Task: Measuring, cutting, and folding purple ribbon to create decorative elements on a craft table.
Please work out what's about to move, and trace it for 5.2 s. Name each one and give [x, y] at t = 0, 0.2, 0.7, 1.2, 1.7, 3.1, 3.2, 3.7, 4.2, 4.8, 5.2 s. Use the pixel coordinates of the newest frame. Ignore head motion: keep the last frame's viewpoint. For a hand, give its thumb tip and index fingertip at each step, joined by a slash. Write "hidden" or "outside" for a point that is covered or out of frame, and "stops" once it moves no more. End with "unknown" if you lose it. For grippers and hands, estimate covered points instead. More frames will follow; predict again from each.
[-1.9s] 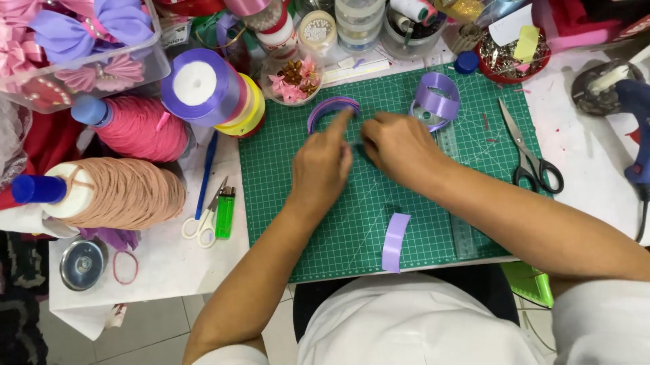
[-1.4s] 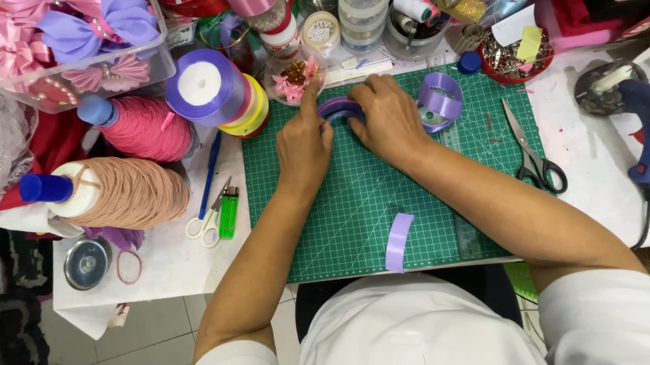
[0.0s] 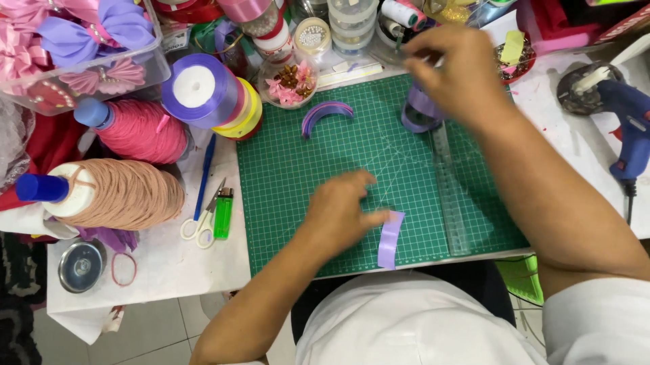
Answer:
short purple ribbon strip: [389, 239] [391, 236] [396, 127] [390, 125] [384, 131] [383, 126] [382, 127] [407, 125] [399, 123] stops
left hand: [397, 220]/[374, 183] [388, 218]/[384, 214] [393, 116]/[390, 110] [372, 111]/[353, 98] [372, 104]/[366, 105] [363, 118]/[373, 106] [369, 124]/[372, 104] [401, 125]/[376, 90] [387, 116]/[357, 86] [380, 115]/[350, 84] [372, 110]/[341, 84]
right hand: [407, 63]/[404, 50] [449, 76]/[447, 71] [467, 82]/[476, 63] [459, 108]/[445, 90] [497, 75]/[517, 94] [391, 135]/[392, 125] [396, 131]/[394, 125] [408, 131]/[410, 117] [416, 122]/[412, 118] [412, 141]/[411, 136] [416, 140]/[413, 134]

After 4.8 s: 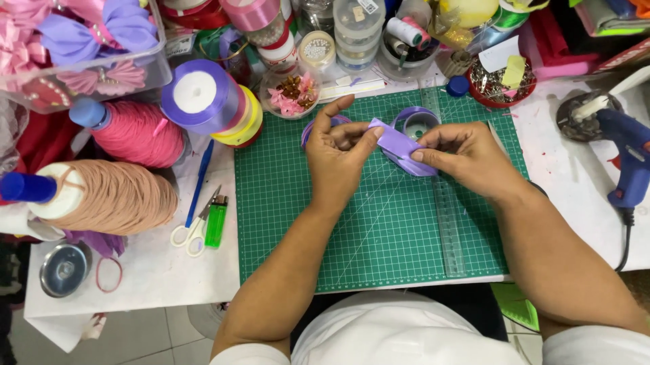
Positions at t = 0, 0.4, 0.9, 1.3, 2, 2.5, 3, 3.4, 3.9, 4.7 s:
small roll of purple ribbon: [416, 126] [423, 123] [422, 124] [423, 130] [426, 134] [424, 136] stops
short purple ribbon strip: [396, 142] [393, 138] [392, 137] [392, 142] [385, 166] [387, 166] [388, 164] [388, 165] [386, 175] [397, 181]
left hand: [380, 130]/[351, 98] [372, 126]/[342, 98] [372, 124]/[342, 98] [362, 130]/[346, 101] [359, 166]/[357, 136] [355, 171]/[362, 134] [356, 171]/[363, 132] [357, 171]/[363, 133] [367, 186]/[375, 152] [393, 182]/[395, 180]
right hand: [411, 158]/[409, 153] [415, 157]/[411, 152] [416, 157]/[413, 153] [423, 154]/[421, 152] [416, 170]/[414, 168] [424, 169]/[418, 167] [424, 168]/[419, 165] [423, 169]/[419, 168] [419, 176]/[414, 175] [416, 169]/[409, 157]

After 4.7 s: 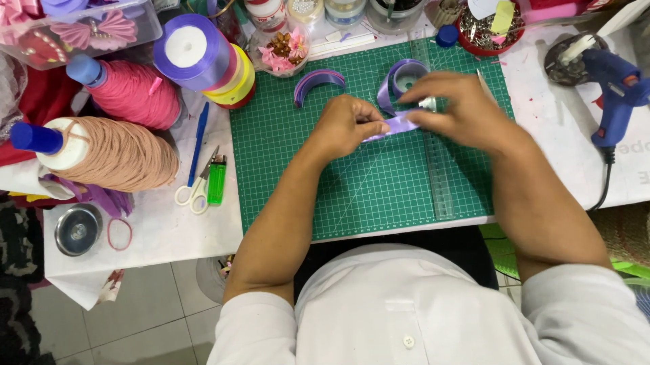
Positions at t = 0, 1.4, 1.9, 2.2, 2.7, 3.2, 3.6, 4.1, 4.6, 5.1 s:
black-handled scissors: [485, 88] [514, 156] [410, 183] [405, 178] [402, 169] [400, 163] [408, 160] [509, 121] [506, 105] [500, 70]
short purple ribbon strip: [388, 127] [355, 131] [356, 134] [356, 137] [355, 139] [356, 138] [356, 138] [345, 114] [369, 116] [351, 92]
short purple ribbon strip: hidden hidden hidden hidden hidden hidden hidden [336, 109] [355, 121] [366, 107]
left hand: [385, 129]/[387, 127] [365, 125]/[365, 130] [368, 128]/[363, 132] [370, 129]/[364, 136] [368, 132]/[361, 138] [368, 131]/[358, 139] [369, 129]/[363, 134] [351, 99]/[355, 101] [365, 118]/[369, 103] [353, 104]/[355, 89]
right hand: [406, 112]/[398, 100] [525, 191]/[515, 181] [416, 229]/[402, 222] [413, 222]/[405, 215] [411, 214]/[407, 213] [408, 213]/[408, 216] [418, 211]/[416, 211] [525, 158]/[544, 141] [432, 99]/[449, 84] [450, 77]/[451, 80]

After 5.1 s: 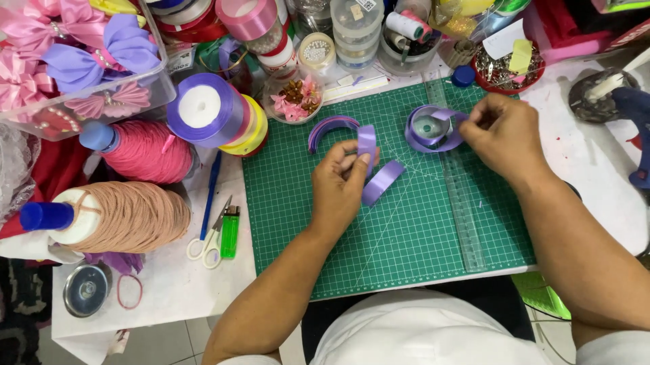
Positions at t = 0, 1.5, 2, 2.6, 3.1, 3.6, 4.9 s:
short purple ribbon strip: [367, 147] [383, 137] [381, 140] [386, 139] [390, 138] [388, 143] [369, 138]
left hand: [369, 159]/[370, 144] [388, 134]/[398, 129] [386, 136]/[387, 133] [390, 139]/[377, 140] [397, 142]/[389, 130] [392, 137]/[382, 123] [350, 121]/[343, 112]
right hand: [467, 124]/[469, 127] [392, 144]/[394, 132] [428, 116]/[421, 114] [404, 139]/[393, 139] [393, 149]/[392, 143] [389, 154]/[388, 146] [392, 158]/[393, 156]

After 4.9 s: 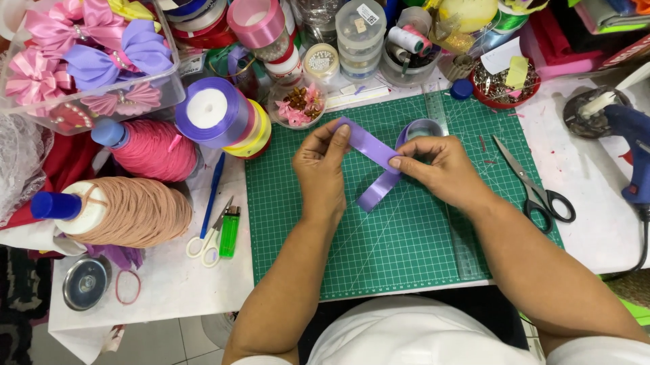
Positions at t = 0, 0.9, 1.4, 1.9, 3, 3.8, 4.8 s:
black-handled scissors: [529, 186] [529, 186] [529, 186] [529, 186] [531, 188] [445, 226] [426, 216]
short purple ribbon strip: [368, 144] [366, 144] [373, 144] [377, 179] [377, 172] [373, 169] [384, 166]
left hand: [350, 127]/[344, 119] [342, 125]/[335, 118] [352, 127]/[347, 119] [381, 171]/[371, 176] [384, 171]/[384, 173] [385, 158]/[381, 162] [389, 164]/[388, 164]
right hand: [390, 164]/[390, 162] [393, 161]/[393, 162] [399, 161]/[399, 159] [394, 177]/[393, 178] [531, 205]/[540, 198] [461, 267]/[440, 255] [430, 244]/[428, 247]

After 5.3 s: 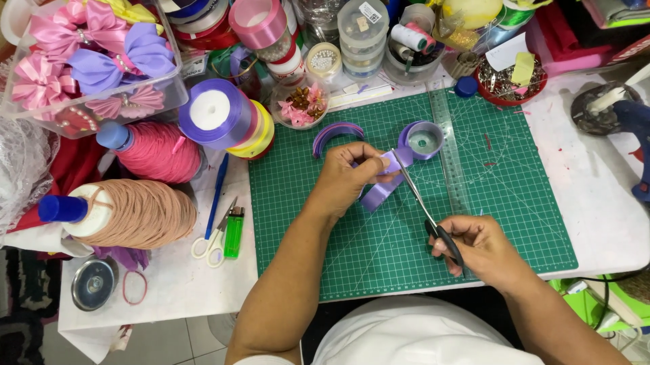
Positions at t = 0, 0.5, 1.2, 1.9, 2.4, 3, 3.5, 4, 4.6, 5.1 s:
black-handled scissors: [428, 216] [425, 215] [523, 185] [529, 180] stops
small roll of purple ribbon: [424, 140] [424, 140] [424, 140] [424, 140] [425, 139] [426, 125] [425, 134] [418, 136] stops
short purple ribbon strip: [386, 165] [386, 166] [374, 143] [374, 144] [373, 148] [394, 158] [395, 162] [385, 165] [390, 167] [395, 168]
short purple ribbon strip: hidden hidden [374, 146] [367, 189] stops
left hand: [390, 164]/[390, 163] [390, 163]/[389, 162] [375, 144]/[374, 143] [377, 144]/[378, 146] [374, 143]/[374, 130] [390, 156]/[391, 143] [382, 148]/[389, 138] [387, 152]/[373, 124] [391, 158]/[372, 117] [395, 160]/[378, 123]
right hand: [432, 244]/[433, 246] [431, 244]/[431, 248] [531, 211]/[538, 203] [480, 165]/[482, 142] [441, 168]/[442, 162] [398, 147]/[400, 136] [398, 176]/[399, 134] [388, 173]/[388, 168] [389, 178]/[392, 170] [390, 174]/[396, 168]

